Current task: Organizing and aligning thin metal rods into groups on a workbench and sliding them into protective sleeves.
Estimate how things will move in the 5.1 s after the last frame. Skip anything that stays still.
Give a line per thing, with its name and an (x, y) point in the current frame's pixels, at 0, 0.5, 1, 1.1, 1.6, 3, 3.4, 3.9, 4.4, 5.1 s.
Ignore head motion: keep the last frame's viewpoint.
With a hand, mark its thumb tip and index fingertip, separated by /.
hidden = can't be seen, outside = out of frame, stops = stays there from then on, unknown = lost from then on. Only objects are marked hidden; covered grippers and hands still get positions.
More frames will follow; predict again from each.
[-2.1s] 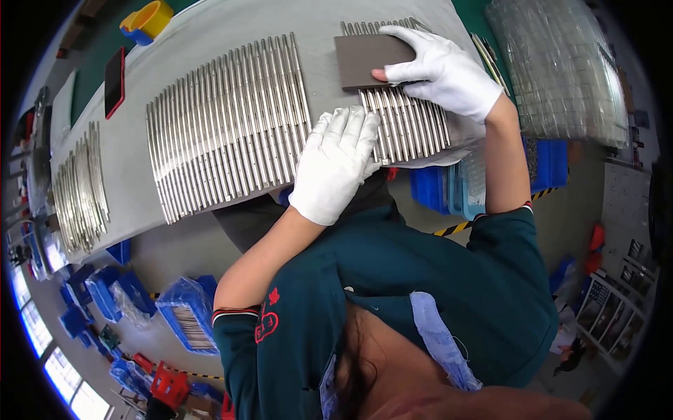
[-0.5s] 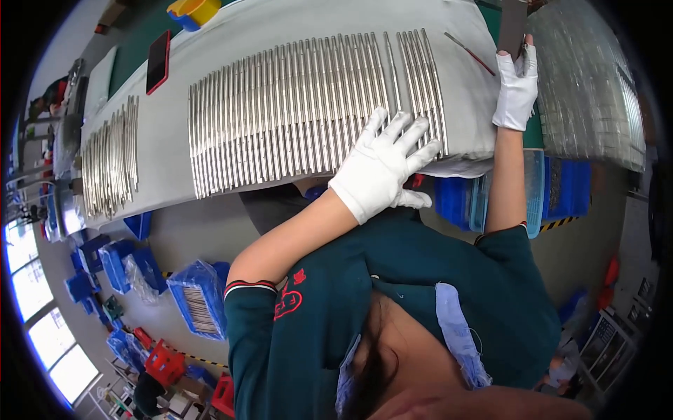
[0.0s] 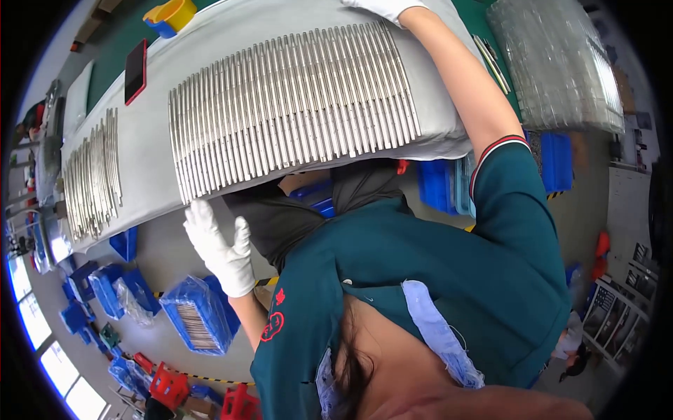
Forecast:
grey sanding sponge block: hidden hidden hidden hidden hidden (351, 24) (351, 24) (351, 24) (336, 12) (381, 43)
thin metal rod: hidden hidden hidden hidden hidden (393, 93) (398, 101) (397, 88) (322, 123) (324, 121)
left hand: (241, 217)/(201, 200) (229, 182)/(189, 160) (223, 194)/(210, 172) (287, 188)/(304, 187) (407, 153)/(410, 163) (414, 148)/(421, 162) (421, 160)/(426, 176) (392, 145)/(404, 157) (320, 166)/(340, 184) (318, 164)/(344, 169)
right hand: (345, 3)/outside (320, 70)/(302, 37) (301, 74)/(284, 39) (302, 70)/(286, 33) (352, 9)/outside (401, 54)/(391, 29) (413, 103)/(396, 87) (394, 81)/(384, 79) (345, 21)/outside (389, 66)/(392, 28)

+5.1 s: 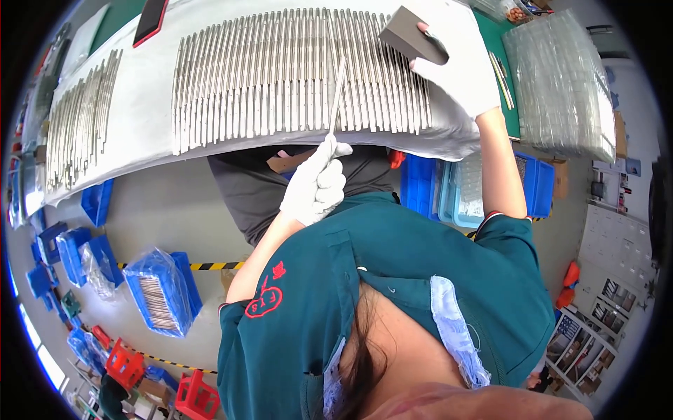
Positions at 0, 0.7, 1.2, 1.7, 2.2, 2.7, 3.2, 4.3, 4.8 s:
grey sanding sponge block: (412, 37) (341, 75) (363, 76) (409, 81) (387, 83) (413, 88) (371, 76) (445, 50) (442, 50)
thin metal rod: (336, 99) (338, 111) (342, 115) (347, 98) (348, 111) (353, 104) (350, 111) (333, 101) (333, 100)
left hand: (322, 140)/(347, 151) (323, 139)/(339, 141) (328, 142)/(333, 150) (327, 138)/(335, 150) (346, 158)/(348, 144) (341, 160)/(345, 142) (328, 161)/(348, 137) (325, 140)/(343, 151) (323, 141)/(346, 151)
right hand: (413, 61)/(423, 27) (378, 100)/(349, 82) (394, 98)/(368, 82) (433, 110)/(412, 92) (411, 112)/(385, 89) (440, 121)/(417, 100) (399, 110)/(375, 92) (439, 75)/(453, 45) (437, 76)/(449, 46)

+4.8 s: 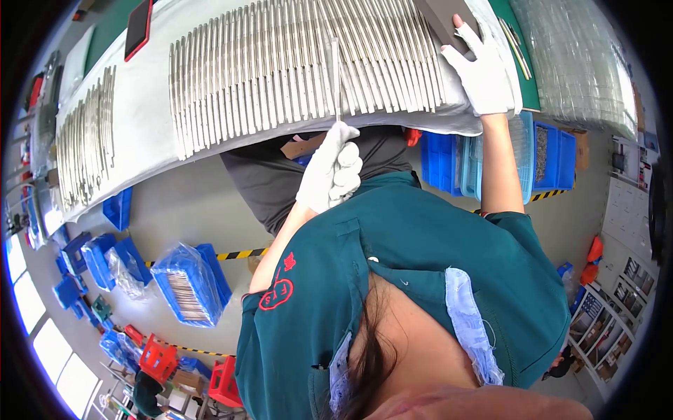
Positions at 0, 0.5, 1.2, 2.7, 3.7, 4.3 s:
grey sanding sponge block: (446, 19) (329, 58) (360, 51) (500, 16) (509, 45) (509, 45)
row of thin metal rods: (300, 65) (300, 65) (300, 65) (300, 65) (319, 58) (311, 55)
thin metal rod: (336, 82) (340, 97) (347, 93) (360, 101) (330, 82) (351, 62)
left hand: (331, 125)/(356, 133) (336, 126)/(356, 135) (349, 130)/(361, 134) (351, 140)/(352, 143) (323, 35)/(342, 15) (324, 70)/(326, 41)
right hand: (445, 46)/(453, 14) (372, 79)/(338, 65) (398, 75)/(366, 57) (500, 51)/(502, 19) (386, 39)/(368, 11) (385, 39)/(367, 14)

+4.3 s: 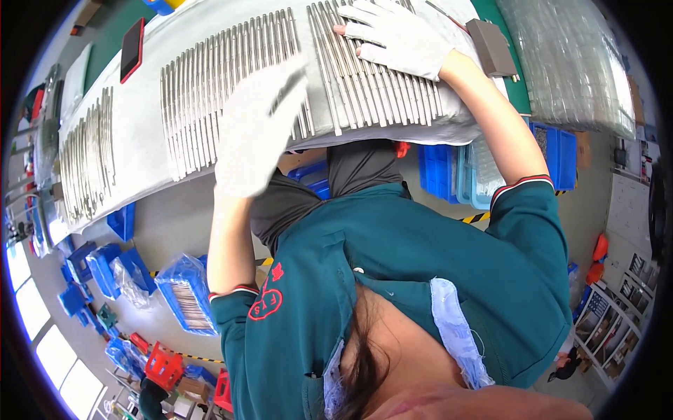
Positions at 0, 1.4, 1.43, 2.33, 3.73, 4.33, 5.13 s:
grey sanding sponge block: (491, 48) (490, 36) (489, 32) (382, 101) (415, 62) (429, 57) (407, 84)
thin metal rod: hidden (355, 82) (356, 82) (374, 137) (361, 93) (361, 93) (355, 95)
left hand: (300, 92)/(300, 62) (373, 138)/(382, 146) (373, 140)/(382, 148) (381, 151)/(392, 162) (377, 150)/(392, 163) (383, 148)/(381, 157) (371, 148)/(388, 157)
right hand: (366, 52)/(348, 27) (485, 50)/(502, 28) (478, 50)/(493, 25) (418, 123)/(387, 104) (443, 99)/(425, 66) (444, 91)/(437, 52) (432, 116)/(415, 84)

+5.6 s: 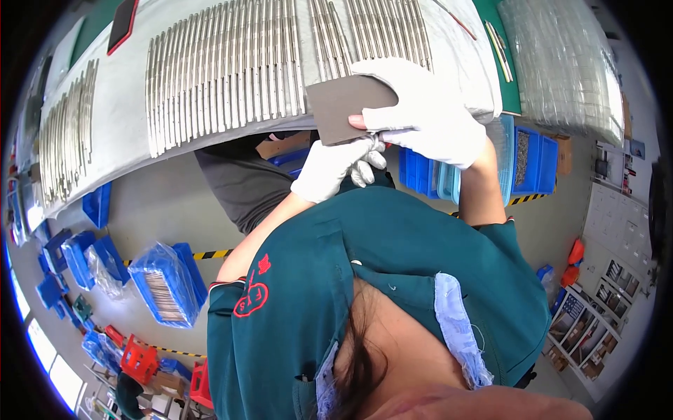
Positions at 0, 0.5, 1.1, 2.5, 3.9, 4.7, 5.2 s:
grey sanding sponge block: (350, 107) (403, 69) (428, 39) (439, 25) (317, 84) (461, 17) (415, 8)
thin metal rod: (342, 47) (352, 76) (345, 65) stops
thin metal rod: (319, 55) (319, 55) (319, 55) (318, 65) (337, 117) (319, 65) (313, 65)
left hand: (369, 137)/(377, 147) (365, 137)/(377, 148) (353, 117)/(365, 129) (336, 120)/(342, 133) (342, 135)/(357, 151) (337, 123)/(344, 133) (353, 141)/(364, 142)
right hand: (395, 125)/(367, 106) (425, 101)/(404, 79) (442, 78)/(437, 39) (436, 52)/(448, 23) (362, 108)/(331, 88) (453, 41)/(473, 20) outside

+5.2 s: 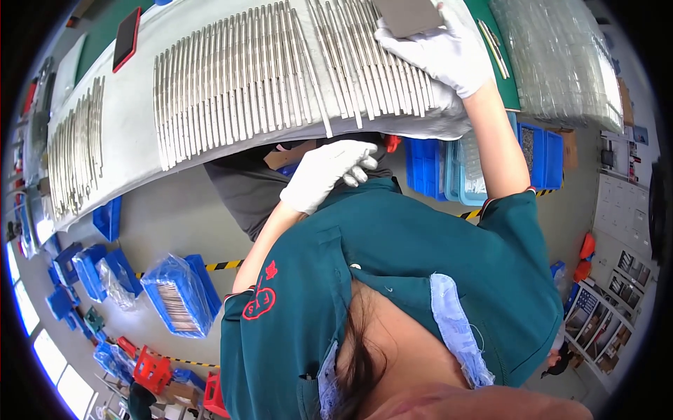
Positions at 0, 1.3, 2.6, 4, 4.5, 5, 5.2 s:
grey sanding sponge block: (407, 13) outside (428, 14) (342, 13) (351, 10) (333, 13) (360, 12)
row of thin metal rods: (286, 69) (294, 71) (293, 66) (292, 70) (271, 74) (274, 73) (279, 69)
left hand: (356, 147)/(368, 148) (330, 140)/(343, 138) (301, 154)/(313, 150) (314, 159)/(327, 156) (304, 156)/(318, 152) stops
right hand: (444, 1)/outside outside (407, 37)/(395, 1) outside/(360, 1) outside outside outside

